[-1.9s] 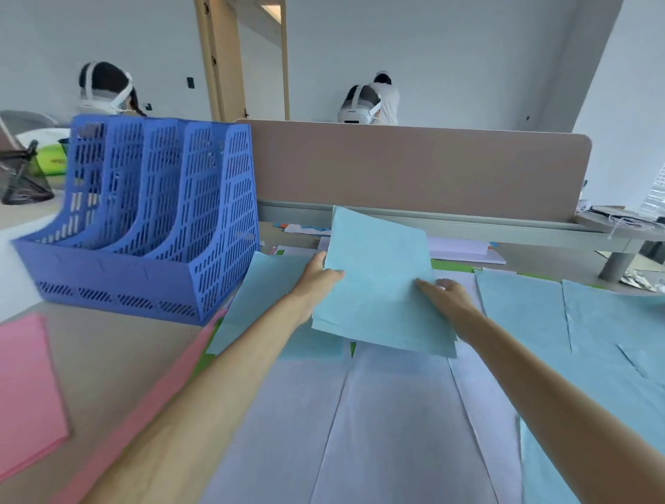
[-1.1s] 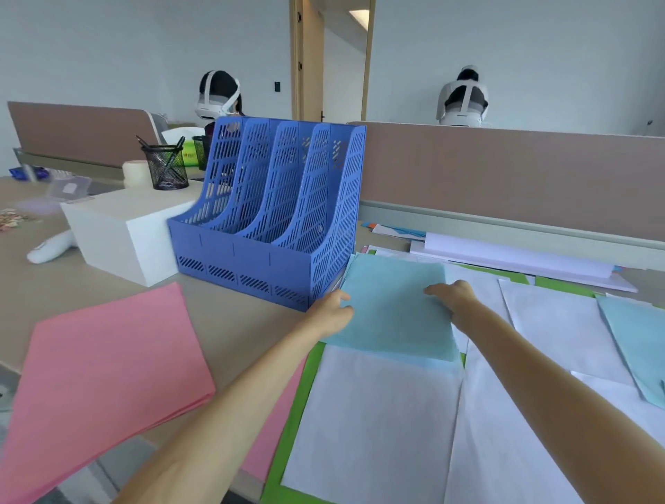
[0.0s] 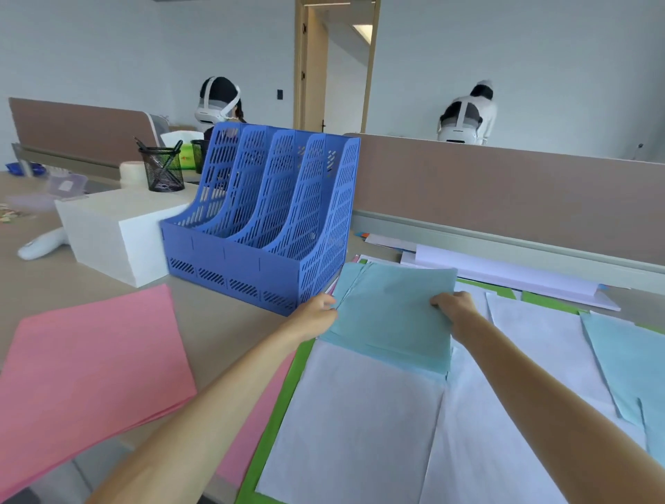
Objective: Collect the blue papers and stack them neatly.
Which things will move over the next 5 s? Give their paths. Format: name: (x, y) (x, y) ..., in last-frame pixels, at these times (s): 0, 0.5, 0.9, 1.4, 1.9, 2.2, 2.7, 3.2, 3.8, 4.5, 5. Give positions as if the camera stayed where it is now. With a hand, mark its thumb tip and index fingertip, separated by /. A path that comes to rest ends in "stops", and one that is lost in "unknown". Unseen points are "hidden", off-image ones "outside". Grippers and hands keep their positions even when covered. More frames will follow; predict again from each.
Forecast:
stack of light blue papers: (393, 313) (385, 306) (399, 309) (457, 248) (464, 275) (464, 271) (457, 288) (442, 286) (320, 255) (131, 351) (128, 362)
left hand: (335, 312)/(336, 299) (335, 311)/(338, 302) (336, 307)/(344, 297) (392, 245)/(385, 255) (385, 250)/(386, 250) (411, 208)/(387, 161) (408, 200)/(411, 172) (379, 258)/(377, 259) (256, 265)/(258, 266) (37, 358)/(53, 356) (16, 365)/(10, 363)
right hand: (433, 305)/(432, 302) (416, 295)/(415, 292) (437, 298)/(438, 280) (501, 265)/(500, 247) (512, 290)/(503, 279) (502, 280)/(495, 270) (491, 286)/(483, 275) (482, 293)/(471, 294) (373, 276)/(366, 276) (182, 319)/(184, 311) (175, 328)/(208, 298)

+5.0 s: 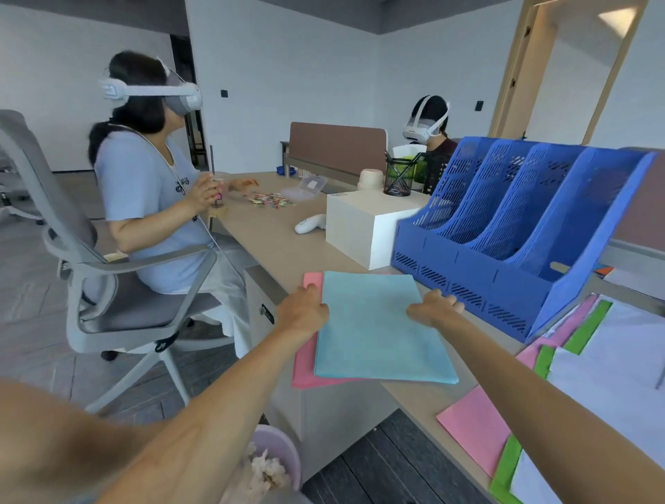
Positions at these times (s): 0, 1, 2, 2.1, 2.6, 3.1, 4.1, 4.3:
stack of light blue papers: (376, 326) (388, 337) stops
left hand: (317, 302)/(311, 300) outside unknown
right hand: (413, 311)/(437, 295) outside unknown

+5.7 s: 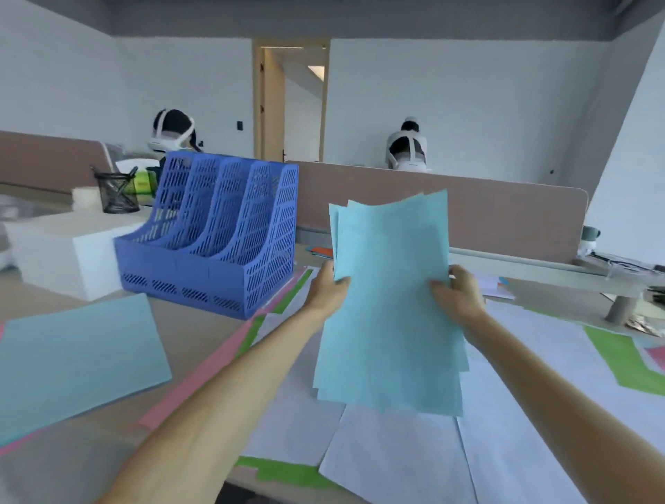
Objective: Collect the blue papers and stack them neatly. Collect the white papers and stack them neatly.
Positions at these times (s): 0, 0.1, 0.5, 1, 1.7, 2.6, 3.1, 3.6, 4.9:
stack of light blue papers: (391, 303) (372, 273) (331, 280) (296, 271) (54, 261) (87, 365) (87, 361) (91, 361) (81, 364)
left hand: (347, 279)/(345, 271) (324, 255)/(321, 245) (288, 230)/(279, 219) (251, 279)/(255, 261) outside outside outside outside (292, 334)/(274, 304)
right hand: (432, 284)/(432, 277) (416, 261)/(418, 258) (368, 244)/(379, 239) (326, 272)/(321, 260) (109, 272)/(106, 251) (136, 332)/(162, 308) (142, 328)/(159, 312) (146, 332)/(165, 327) (381, 355)/(403, 343)

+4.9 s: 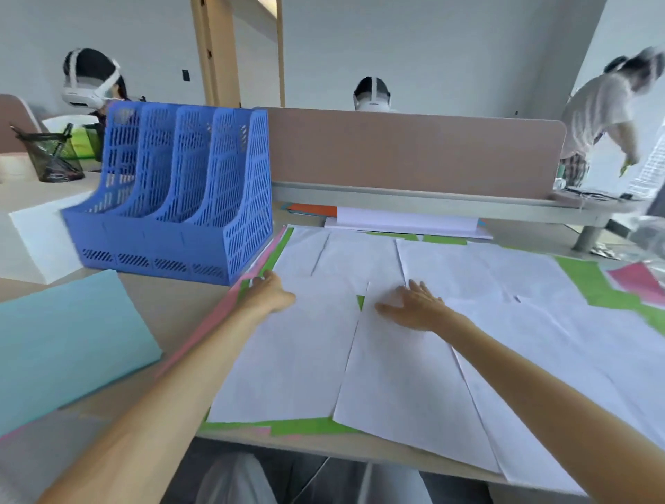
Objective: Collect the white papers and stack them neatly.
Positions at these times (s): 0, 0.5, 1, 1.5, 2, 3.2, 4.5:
stack of white papers: (291, 353) (285, 350) (293, 354) (280, 352) (321, 359) (329, 290) (328, 266)
left hand: (284, 295)/(260, 266) (271, 301)/(247, 267) (259, 282)/(255, 262) (254, 270)/(243, 279) (299, 274)/(285, 262) (285, 267)/(280, 252) (291, 231)/(285, 227)
right hand: (377, 305)/(396, 291) (365, 297)/(368, 293) (383, 285)/(368, 275) (346, 254)/(333, 237) (317, 264)/(309, 250) (355, 265)/(375, 237) (362, 232)/(364, 234)

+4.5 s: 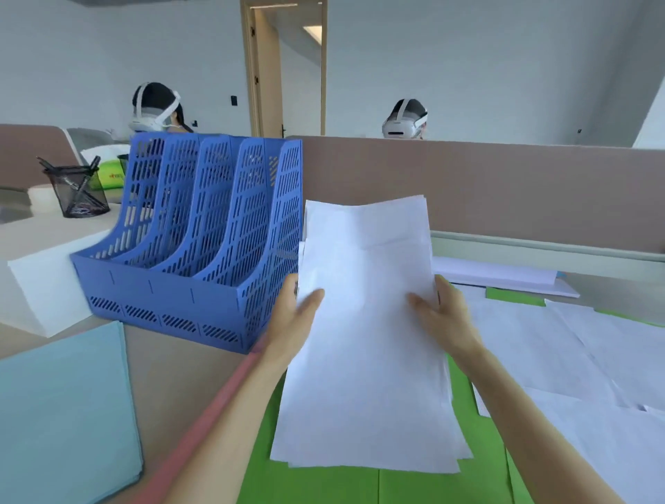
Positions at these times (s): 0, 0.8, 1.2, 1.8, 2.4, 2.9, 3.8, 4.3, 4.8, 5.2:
stack of white papers: (366, 338) (375, 299) (371, 366) (349, 357) stops
stack of white papers: (597, 447) (597, 447) (597, 447) outside outside outside outside (584, 385) (603, 395) (631, 416)
left hand: (320, 291)/(314, 286) (306, 302)/(308, 281) (342, 345)/(336, 309) (567, 438)/(529, 371) outside/(664, 401) outside (523, 338)/(479, 322) (488, 328)/(473, 308) (538, 330)/(519, 318) (556, 336)/(536, 324)
right hand: (412, 295)/(415, 296) (430, 319)/(434, 298) (508, 367)/(500, 341) outside outside outside outside outside outside outside

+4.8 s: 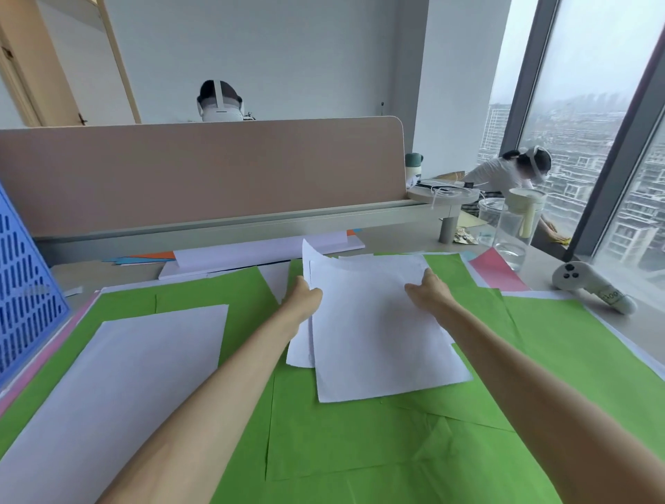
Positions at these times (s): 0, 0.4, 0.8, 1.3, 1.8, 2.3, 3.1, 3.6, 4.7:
stack of white papers: (114, 395) (114, 395) (114, 395) (114, 395) (114, 395) (114, 395) (148, 399) (102, 331) outside
stack of white papers: (379, 325) (404, 333) (385, 341) hidden hidden hidden hidden hidden hidden
left hand: (316, 292)/(307, 285) (331, 292)/(322, 285) (335, 297)/(314, 278) (276, 223)/(283, 237) (301, 259)/(293, 265) (205, 312)/(206, 270) (47, 413)/(46, 384) outside outside
right hand: (411, 285)/(427, 274) (419, 285)/(431, 280) (407, 300)/(412, 292) (402, 226)/(414, 220) (395, 287)/(417, 264) (343, 287)/(346, 290) (177, 364)/(194, 360) (150, 328)/(151, 304) outside

